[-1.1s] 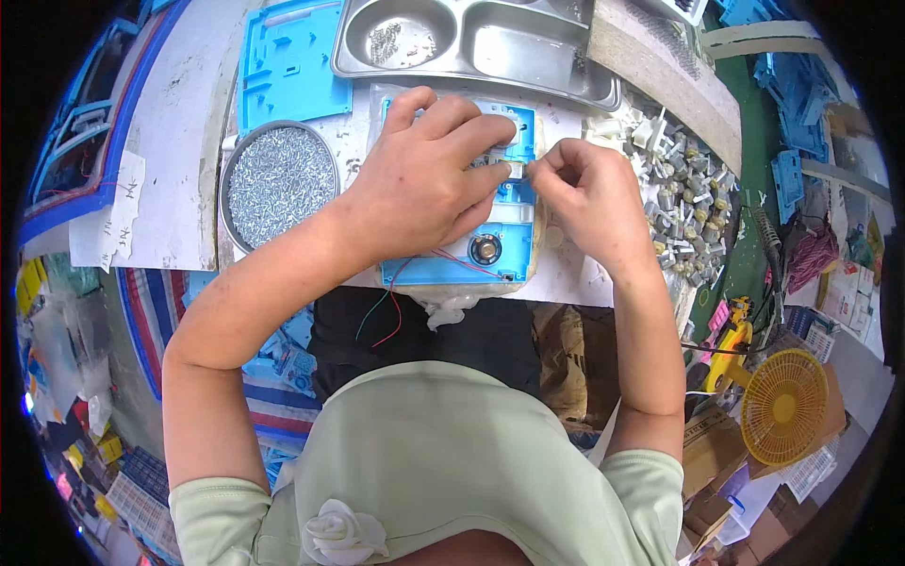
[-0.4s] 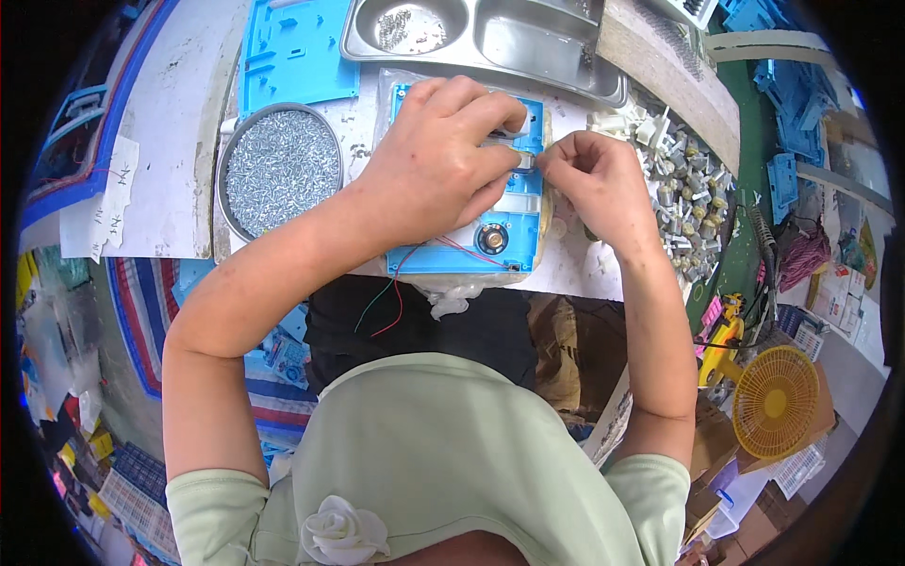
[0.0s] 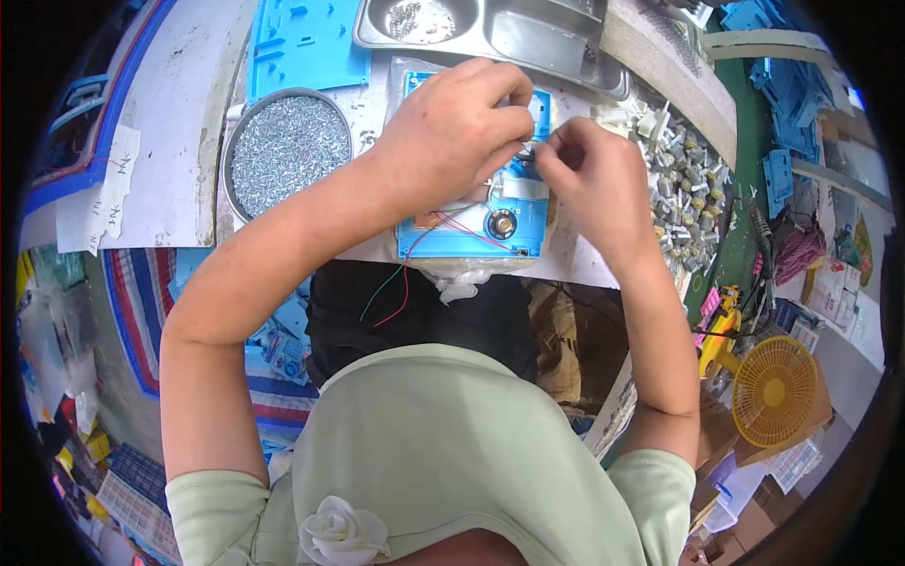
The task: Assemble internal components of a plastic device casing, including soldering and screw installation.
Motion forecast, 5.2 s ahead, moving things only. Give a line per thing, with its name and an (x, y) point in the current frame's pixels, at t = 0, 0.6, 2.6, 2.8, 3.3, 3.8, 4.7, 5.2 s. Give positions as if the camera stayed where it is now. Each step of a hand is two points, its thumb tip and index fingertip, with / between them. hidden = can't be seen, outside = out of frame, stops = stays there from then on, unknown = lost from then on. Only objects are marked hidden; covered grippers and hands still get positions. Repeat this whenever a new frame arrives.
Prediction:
blue plastic casing cover: hidden hidden (813, 130) (742, 200) (515, 110) (479, 165) (475, 159) (475, 159)
left hand: (510, 145)/(519, 130) (502, 161)/(520, 141) (499, 142)/(532, 94) (565, 120)/(598, 43) (467, 140)/(435, 57) (444, 185)/(422, 100) (337, 179)/(331, 137) (295, 166)/(283, 165)
right hand: (539, 151)/(558, 156) (533, 147)/(543, 148) (843, 170)/(855, 170) (833, 222)/(846, 170) (572, 179)/(606, 109) (540, 199)/(548, 152) (530, 233)/(545, 161) (350, 151)/(345, 142)

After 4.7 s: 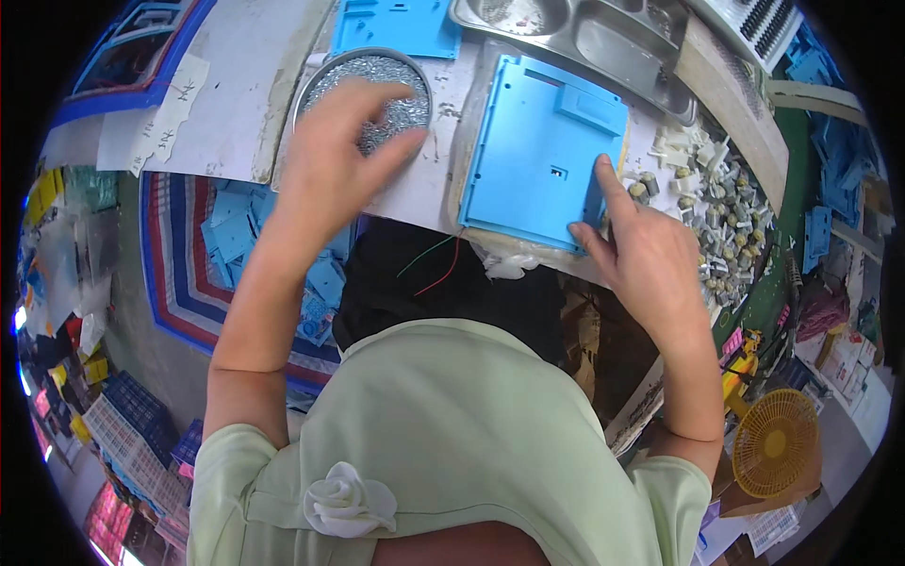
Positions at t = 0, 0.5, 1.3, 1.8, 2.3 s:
small silver screw: hidden hidden (628, 97) (611, 164) (585, 175)
left hand: (409, 144)/(410, 102) (366, 124)/(353, 121) (374, 112)/(358, 116) (566, 181)/(559, 190) (570, 191)/(564, 196)
right hand: (583, 233)/(607, 168) (422, 121)/(419, 111) (629, 93)/(614, 95) (592, 164)/(600, 160) (595, 175)/(577, 178)

